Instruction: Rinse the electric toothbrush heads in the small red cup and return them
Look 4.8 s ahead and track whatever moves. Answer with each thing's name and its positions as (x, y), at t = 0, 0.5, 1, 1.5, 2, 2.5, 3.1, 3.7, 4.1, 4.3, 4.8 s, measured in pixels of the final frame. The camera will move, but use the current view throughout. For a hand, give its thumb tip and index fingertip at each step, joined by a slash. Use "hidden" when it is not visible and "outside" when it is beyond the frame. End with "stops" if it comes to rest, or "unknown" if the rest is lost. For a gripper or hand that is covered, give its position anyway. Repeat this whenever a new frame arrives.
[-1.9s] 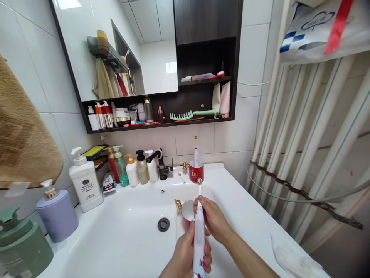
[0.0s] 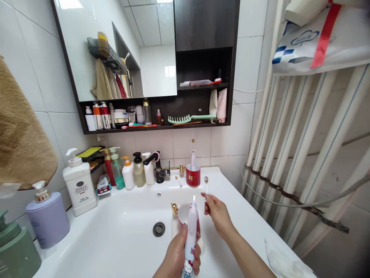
Hello Kitty electric toothbrush handle: (191, 241) (182, 224) (187, 222) (198, 248) (203, 248) (200, 247) stops
white toothbrush head with pale bristles: (206, 187) (176, 180) (173, 182) stops
white toothbrush head with yellow bristles: (178, 181) (178, 181) (180, 180) (205, 191) (207, 191) (204, 188) (202, 187) stops
left hand: (184, 221)/(200, 238) (174, 213)/(191, 226) (178, 216)/(194, 233) (189, 228)/(208, 248) (199, 236)/(214, 253) (194, 234)/(210, 252) (189, 231)/(208, 249) (188, 230)/(209, 250) (188, 231)/(208, 250) (190, 232)/(208, 249) (193, 234)/(208, 249)
right hand: (205, 195)/(202, 195) (175, 180)/(175, 182) (176, 180)/(178, 178) (202, 195)/(202, 201) (206, 194)/(207, 201) (203, 197)/(200, 204) (201, 198)/(198, 207) (201, 199)/(197, 206) (201, 200)/(195, 207) stops

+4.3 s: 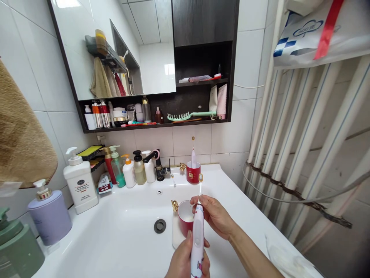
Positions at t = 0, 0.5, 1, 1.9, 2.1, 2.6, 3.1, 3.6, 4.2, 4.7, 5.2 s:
Hello Kitty electric toothbrush handle: (198, 242) (198, 241) (197, 240) (198, 239) (198, 240) (197, 241) (194, 241) (193, 193) (220, 173) (214, 158) (213, 156)
red cup with gold handle: (186, 218) (186, 218) (186, 218) (186, 218) (186, 218) (186, 218) (186, 218) (194, 223) (221, 191) (216, 174) (213, 170)
white toothbrush head with yellow bristles: (201, 185) (201, 184) (200, 185) (199, 183) (199, 183) (200, 184) (191, 180) (200, 159) (220, 145) (214, 141) (212, 140)
left hand: (189, 227)/(208, 244) (192, 230)/(208, 244) (185, 227)/(207, 244) (188, 228)/(207, 243) (191, 228)/(205, 241) (190, 228)/(206, 242) (186, 221)/(202, 237) (191, 227)/(191, 213) (220, 192)/(221, 189) (217, 174)/(216, 171) (198, 171)/(198, 164)
right hand: (200, 196)/(193, 204) (200, 197)/(193, 204) (199, 197)/(193, 205) (199, 196)/(193, 206) (199, 195)/(193, 202) (200, 197)/(195, 207) (191, 208)/(186, 215) (191, 181)/(191, 186) (214, 164)/(214, 172) (212, 157)/(211, 162) (211, 155)/(211, 159)

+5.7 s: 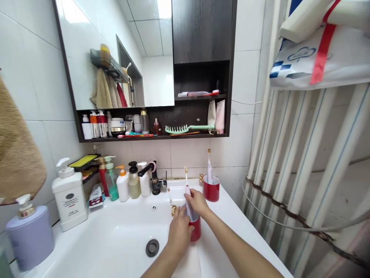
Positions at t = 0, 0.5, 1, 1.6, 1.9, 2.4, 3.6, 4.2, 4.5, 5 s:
pink and blue electric toothbrush handle: (190, 203) (193, 204) (185, 246) (190, 252) (191, 253) (191, 255) (180, 247) (180, 232) (177, 231) (194, 256)
red cup with gold handle: (194, 226) (192, 244) (184, 235) stops
white toothbrush head with pale bristles: (169, 194) (169, 194) (169, 194) (169, 194) (169, 194) (169, 194) (169, 194) (169, 194) (166, 192) (204, 200)
white toothbrush head with orange-yellow bristles: (186, 175) (200, 162) (189, 189) (199, 195) (199, 195) (200, 195) (192, 192) (172, 190) stops
left hand: (189, 227)/(192, 221) (188, 252)/(190, 244) (178, 228)/(195, 249) (183, 234)/(197, 257) (184, 234)/(198, 257) (182, 234)/(199, 258) (174, 228)/(187, 246) (170, 225)/(185, 240) (167, 223)/(182, 236) (184, 237)/(201, 267)
right hand: (186, 193)/(186, 193) (193, 186)/(191, 185) (187, 209)/(181, 209) (195, 206)/(193, 208) (197, 205)/(194, 208) (197, 205)/(195, 208) (190, 200)/(188, 202) (172, 192)/(174, 190) (165, 194)/(167, 193) (199, 198)/(200, 203)

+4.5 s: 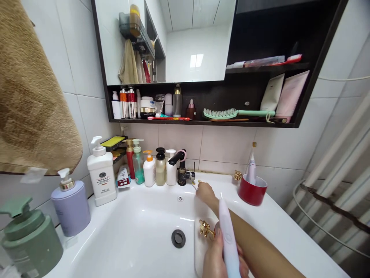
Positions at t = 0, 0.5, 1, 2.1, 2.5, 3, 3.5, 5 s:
pink and blue electric toothbrush handle: (229, 241) (251, 275) (246, 275) (241, 269) (242, 270) (225, 256) (234, 223) (228, 165)
red cup with gold handle: (217, 232) (217, 232) (217, 232) (217, 232) (217, 232) (217, 232) (235, 254) (232, 185)
white toothbrush head with pale bristles: (195, 185) (267, 209) (266, 209) (252, 199) (250, 199) (226, 183) (236, 183) (230, 146)
left hand: (211, 226)/(241, 252) (239, 252)/outside (242, 254)/outside (232, 247)/outside (234, 249)/outside (226, 233)/(243, 261) (232, 267)/(237, 255) (228, 187)/(229, 176)
right hand: (195, 187)/(196, 187) (262, 207)/(261, 212) (262, 205)/(260, 217) (252, 212)/(245, 222) (250, 212)/(244, 224) (232, 230)/(227, 236) (239, 218)/(235, 220) (230, 168)/(230, 166)

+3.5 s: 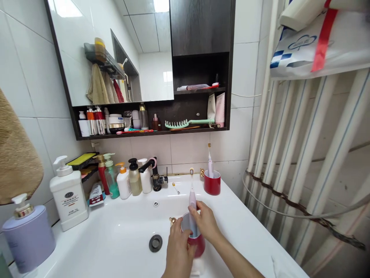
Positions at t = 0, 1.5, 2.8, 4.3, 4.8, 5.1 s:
Hello Kitty electric toothbrush handle: (210, 167) (210, 167) (210, 167) (175, 220) (192, 257) (195, 254)
pink and blue electric toothbrush handle: (193, 212) (192, 165) stops
red cup with gold handle: (212, 183) (212, 183) hidden (187, 229) (182, 224) (182, 224)
red cup with gold handle: (194, 238) (193, 182) stops
white toothbrush head with pale bristles: (192, 178) (192, 149) stops
white toothbrush head with yellow bristles: (209, 149) (209, 149) (209, 149) (154, 171) (184, 190) (198, 189)
left hand: (189, 247)/(194, 237) (189, 183)/(190, 174) (175, 211)/(187, 244) (169, 197)/(168, 195) (186, 222)/(193, 228) (187, 226)/(199, 241)
right hand: (192, 205)/(191, 208) (192, 167)/(193, 166) unknown

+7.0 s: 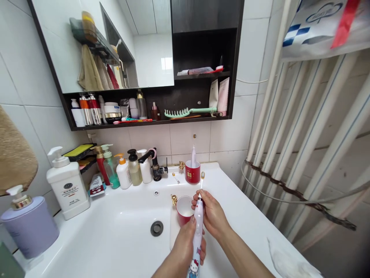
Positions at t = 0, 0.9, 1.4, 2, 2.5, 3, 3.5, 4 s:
Hello Kitty electric toothbrush handle: (197, 239) (181, 228) (177, 213) (188, 220) (198, 234) (198, 234) (196, 236) (194, 233)
white toothbrush head with yellow bristles: (202, 181) (188, 173) (171, 174) (170, 177) stops
white toothbrush head with orange-yellow bristles: (176, 178) (176, 178) (182, 176) (192, 173) (203, 181) (204, 181) (202, 180) (199, 179)
left hand: (189, 210)/(202, 229) (177, 202)/(189, 220) (167, 197)/(183, 208) (178, 203)/(194, 219) (188, 213)/(205, 233) (187, 211)/(205, 233) (192, 215)/(205, 234) (190, 212)/(202, 229)
right hand: (199, 188)/(198, 192) (189, 179)/(189, 182) (170, 174)/(171, 173) (188, 181)/(188, 183) (201, 185)/(203, 192) (201, 185)/(201, 192) (200, 187)/(202, 195) (198, 188)/(194, 196)

